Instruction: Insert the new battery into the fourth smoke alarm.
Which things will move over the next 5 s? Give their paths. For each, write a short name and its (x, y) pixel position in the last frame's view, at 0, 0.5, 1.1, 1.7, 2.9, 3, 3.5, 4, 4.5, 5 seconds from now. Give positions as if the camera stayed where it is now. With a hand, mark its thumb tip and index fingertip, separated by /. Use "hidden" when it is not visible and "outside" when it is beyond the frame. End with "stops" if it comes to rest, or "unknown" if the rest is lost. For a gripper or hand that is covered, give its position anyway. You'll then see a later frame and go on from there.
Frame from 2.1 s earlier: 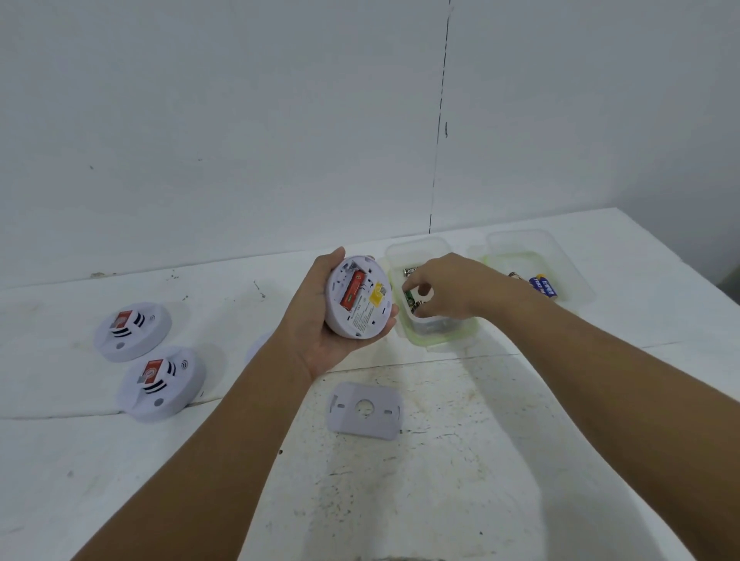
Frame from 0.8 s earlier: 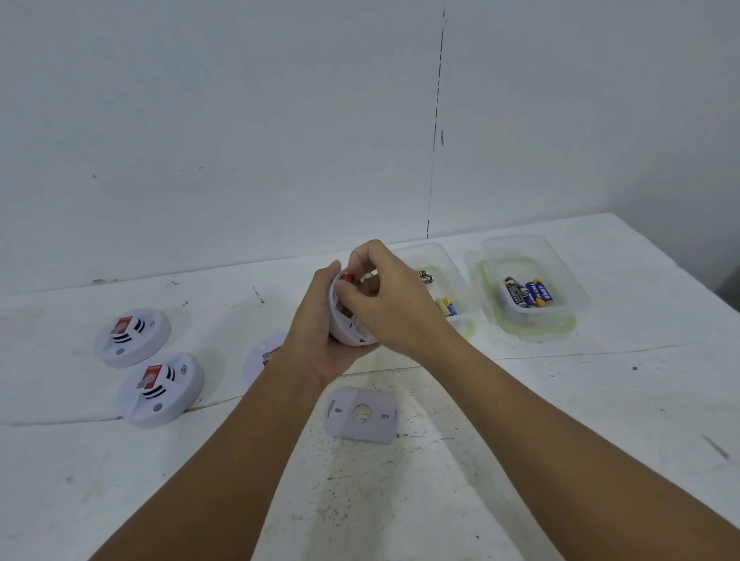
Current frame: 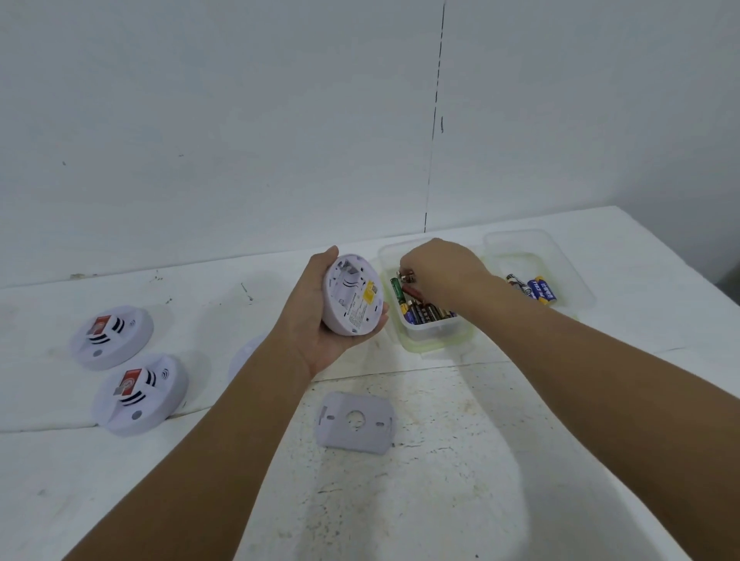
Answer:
white round smoke alarm (fourth): (353, 295) (349, 297) (337, 327) (322, 338) (322, 353) (322, 354) (328, 355) (324, 352) (320, 338) (338, 315)
black and silver battery: (406, 274) (406, 269) (339, 298) (317, 324) (316, 338) (317, 339) (322, 347) (317, 341) (315, 334) (333, 304)
black and silver battery: hidden hidden hidden (404, 294) (404, 294) (404, 294) (404, 294) (404, 294) (404, 294) (403, 278)
left hand: (336, 249)/(366, 262) (333, 252)/(363, 266) (320, 280)/(356, 290) (303, 285)/(343, 297) (304, 293)/(350, 308) (305, 292)/(350, 309) (312, 296)/(351, 305) (309, 291)/(346, 307) (307, 285)/(340, 298) (324, 262)/(353, 283)
right hand: (425, 275)/(417, 278) (423, 269)/(412, 264) (341, 294)/(340, 273) (317, 338)/(317, 298) (318, 350)/(326, 307) (318, 351)/(326, 309) (331, 345)/(335, 314) (329, 337)/(334, 311) (322, 324)/(323, 312) (396, 270)/(382, 261)

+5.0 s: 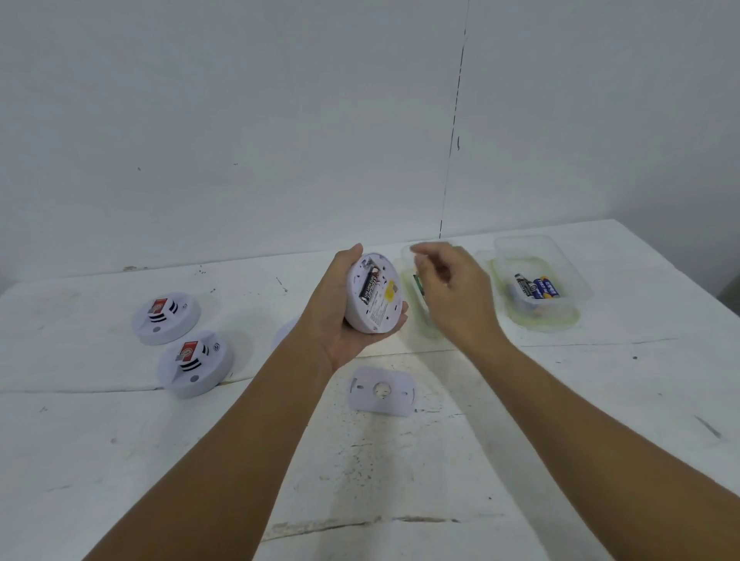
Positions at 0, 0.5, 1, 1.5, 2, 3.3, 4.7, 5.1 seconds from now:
white round smoke alarm (fourth): (373, 293) (374, 289) (370, 294) (366, 311) (351, 328) (353, 317) (359, 307) (364, 309)
black and silver battery: (369, 283) (370, 280) (366, 287) (360, 304) (340, 316) (339, 310) (349, 300) (352, 301)
black and silver battery: (427, 265) (424, 260) (421, 256) (388, 292) (348, 321) (349, 314) (355, 305) (357, 304)
left hand: (363, 248)/(386, 266) (365, 246)/(387, 262) (360, 254)/(383, 268) (356, 269)/(385, 277) (339, 283)/(374, 290) (340, 274)/(379, 279) (353, 262)/(385, 271) (359, 264)/(388, 274)
right hand: (423, 256)/(411, 250) (445, 274)/(433, 277) (442, 261)/(427, 252) (374, 292)/(372, 283) (341, 339)/(346, 310) (340, 339)/(349, 311) (357, 324)/(359, 293) (361, 325)/(367, 303)

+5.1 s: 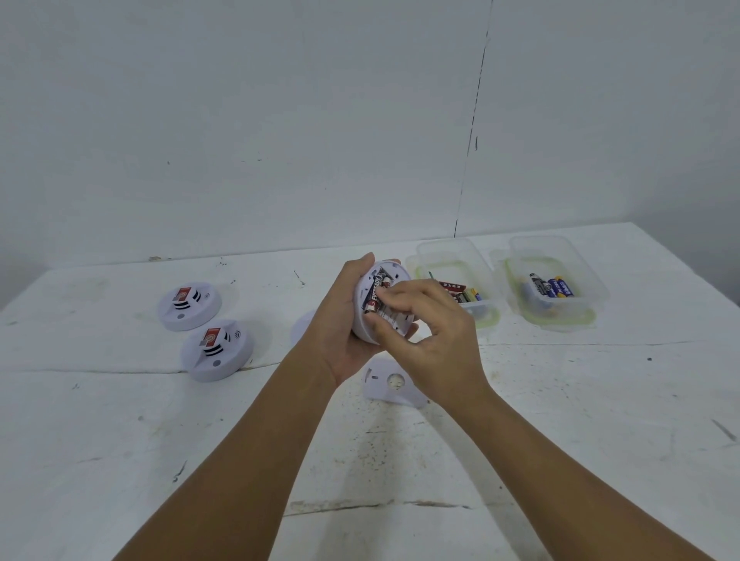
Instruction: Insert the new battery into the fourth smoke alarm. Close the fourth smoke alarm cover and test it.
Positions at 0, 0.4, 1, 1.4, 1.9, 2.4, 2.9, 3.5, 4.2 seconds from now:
white round smoke alarm (fourth): (382, 301) (385, 300) (386, 301) (382, 302) (374, 304) (347, 309) (340, 318) (345, 311) (359, 309)
white mounting cover plate: (394, 381) (394, 381) (394, 381) (394, 381) (394, 381) (394, 381) (395, 379) (366, 313) (367, 306)
black and silver battery: (370, 293) (377, 291) (377, 293) (373, 293) (363, 293) (338, 299) (330, 308) (330, 304) hidden
black and silver battery: (376, 296) (381, 296) (384, 298) (379, 294) (370, 294) (346, 303) (337, 312) hidden hidden
left hand: (378, 258)/(406, 268) (385, 258)/(409, 268) (386, 260)/(411, 269) (378, 258)/(404, 273) (365, 262)/(392, 274) (339, 268)/(369, 279) (331, 276)/(360, 288) (329, 266)/(377, 280) (345, 261)/(389, 278)
right hand: (378, 316)/(385, 295) (383, 319)/(393, 300) (385, 317)/(393, 298) (382, 313)/(382, 297) (368, 307)/(368, 291) (374, 329)/(384, 322) (386, 411)/(393, 356) (356, 341)/(358, 292) (363, 334)/(358, 299)

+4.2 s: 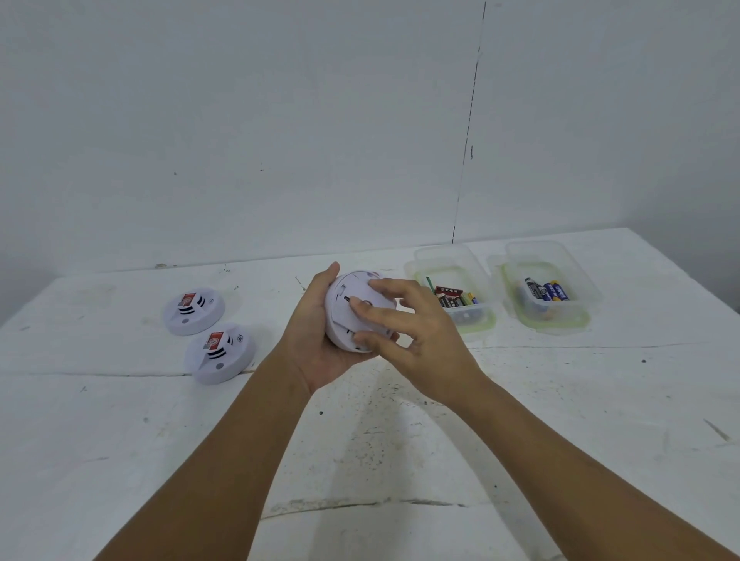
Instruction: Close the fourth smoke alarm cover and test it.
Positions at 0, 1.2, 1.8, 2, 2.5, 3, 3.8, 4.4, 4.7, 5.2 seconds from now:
white round smoke alarm (fourth): (357, 311) (359, 309) (357, 312) (356, 309) (353, 315) (352, 316) (347, 314) (373, 313) (373, 329) (362, 355)
left hand: (343, 265)/(386, 281) (350, 267)/(389, 284) (346, 271)/(386, 285) (345, 268)/(382, 281) (342, 275)/(379, 285) (335, 276)/(376, 284) (330, 270)/(370, 287) (344, 297)/(349, 285) (348, 315)/(357, 308) (357, 303)/(349, 301)
right hand: (360, 334)/(356, 301) (360, 328)/(360, 298) (354, 329)/(354, 301) (351, 327)/(358, 282) (346, 330)/(353, 278) (340, 326)/(353, 279) (343, 322)/(356, 284) (399, 306)/(384, 294) (398, 327)/(387, 314) (379, 332)/(367, 331)

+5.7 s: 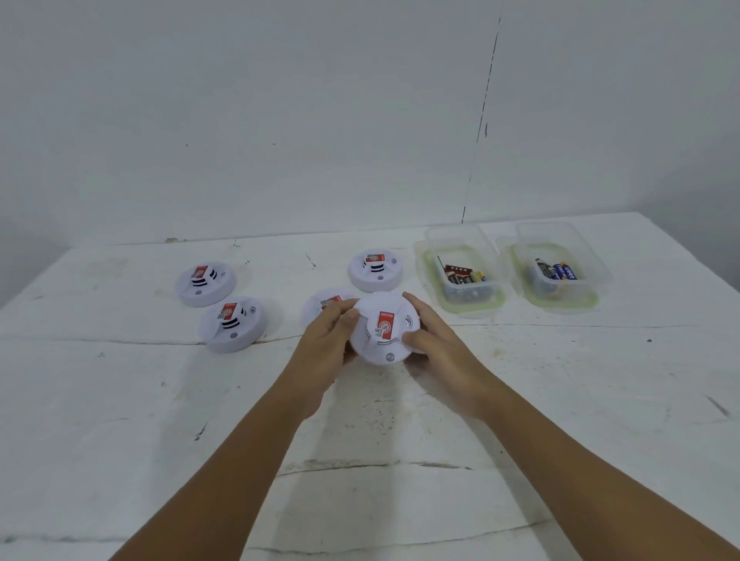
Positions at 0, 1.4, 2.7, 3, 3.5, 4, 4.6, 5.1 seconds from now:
white round smoke alarm (fourth): (384, 327) (386, 340) stops
left hand: (354, 308)/(369, 302) (355, 331)/(359, 305) stops
right hand: (403, 341)/(386, 299) (389, 368)/(413, 297) (387, 370)/(412, 297) (387, 367)/(413, 297) (387, 369)/(410, 299) (391, 366)/(412, 297) stops

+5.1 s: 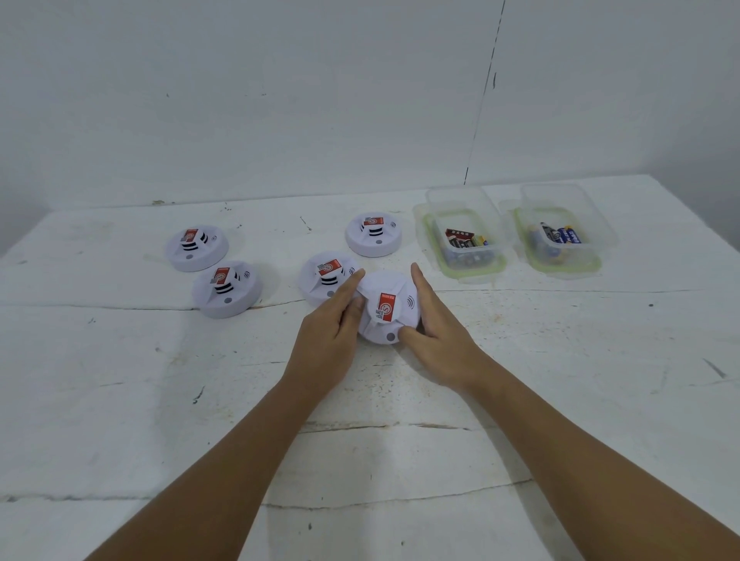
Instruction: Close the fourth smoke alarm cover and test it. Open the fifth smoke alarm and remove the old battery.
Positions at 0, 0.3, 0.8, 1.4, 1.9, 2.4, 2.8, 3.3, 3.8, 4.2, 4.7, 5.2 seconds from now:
white round smoke alarm (fourth): (387, 307) (388, 306) (388, 306) (389, 307) (389, 307) (385, 306) (308, 212) (286, 225) (287, 229) (296, 221) stops
white round smoke alarm (fifth): (373, 234) (373, 234) (373, 234) (373, 234) (373, 234) (373, 234) (373, 234) (373, 234) (367, 234) (371, 201) (395, 248) (415, 294)
left hand: (355, 298)/(357, 268) (355, 298)/(357, 268) (355, 298)/(357, 269) (354, 299)/(357, 269) (354, 302)/(357, 268) (351, 294)/(355, 270) (279, 205)/(285, 191) (274, 211)/(277, 212) (268, 219)/(261, 214) (315, 210)/(317, 181) (375, 222)/(370, 233) (398, 243)/(451, 271)
right hand: (393, 330)/(414, 263) (397, 331)/(416, 265) (397, 330)/(417, 264) (396, 328)/(415, 264) (396, 329)/(417, 264) (393, 324)/(409, 259) (356, 225)/(354, 194) (353, 214)/(343, 206) (353, 248)/(358, 214) (349, 201)/(361, 181) (433, 211)/(393, 227) (448, 253)/(426, 272)

